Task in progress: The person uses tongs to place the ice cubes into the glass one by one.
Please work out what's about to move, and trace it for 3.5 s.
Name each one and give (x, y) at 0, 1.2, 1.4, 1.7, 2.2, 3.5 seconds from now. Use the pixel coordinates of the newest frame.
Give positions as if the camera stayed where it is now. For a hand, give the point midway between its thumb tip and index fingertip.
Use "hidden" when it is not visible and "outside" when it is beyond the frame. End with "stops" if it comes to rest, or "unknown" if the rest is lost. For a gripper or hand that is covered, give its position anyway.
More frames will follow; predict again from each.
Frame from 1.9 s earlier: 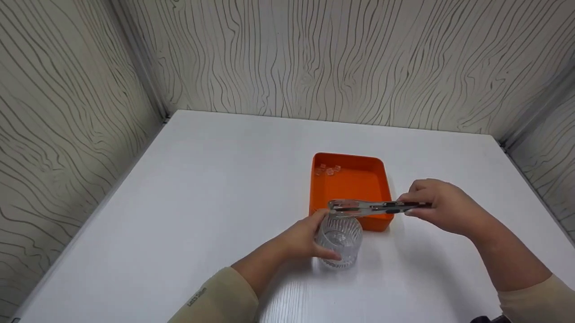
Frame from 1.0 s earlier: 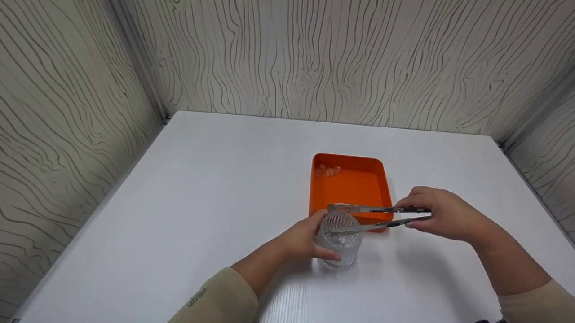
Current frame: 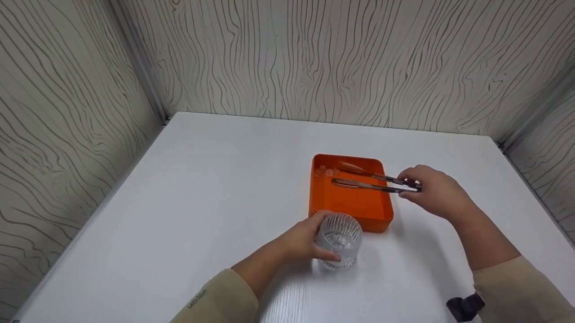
metal tongs: (381, 182) (363, 180) (363, 180) (362, 182) (362, 183) (378, 179)
right hand: (404, 198) (378, 194) (378, 195) (378, 196) (379, 197) (401, 193)

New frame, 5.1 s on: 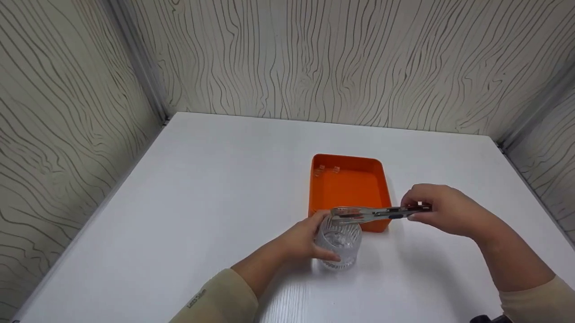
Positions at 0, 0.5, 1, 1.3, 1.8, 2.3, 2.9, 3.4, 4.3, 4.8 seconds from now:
metal tongs: (382, 214) (382, 216) (383, 208) (382, 194) (376, 181) (373, 178) (367, 177) (365, 180) (366, 183) (368, 185)
clear ice cube: (337, 170) (337, 170) (337, 170) (337, 170) (337, 170) (337, 170) (337, 170) (337, 170) (326, 178) (327, 179)
right hand: (412, 221) (412, 225) (413, 218) (410, 207) (397, 195) (392, 191) (386, 190) (384, 195) stops

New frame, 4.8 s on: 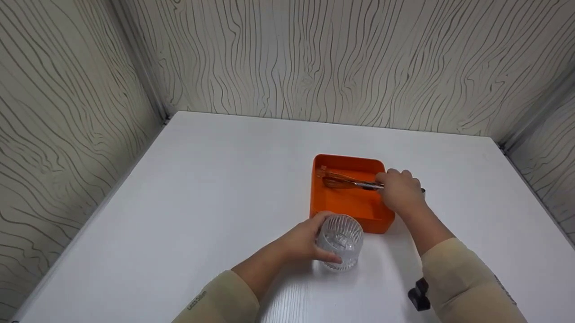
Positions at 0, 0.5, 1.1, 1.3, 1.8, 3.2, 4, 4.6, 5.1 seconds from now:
metal tongs: (370, 186) (377, 182) (380, 181) (379, 182) (379, 193) (384, 219) (380, 203) (375, 188) (372, 177)
clear ice cube: (329, 180) (333, 177) (336, 175) (335, 178) (333, 193) (340, 227) hidden hidden hidden
right hand: (384, 196) (392, 195) (400, 193) (401, 196) (405, 205) (412, 226) (408, 215) (399, 200) (392, 190)

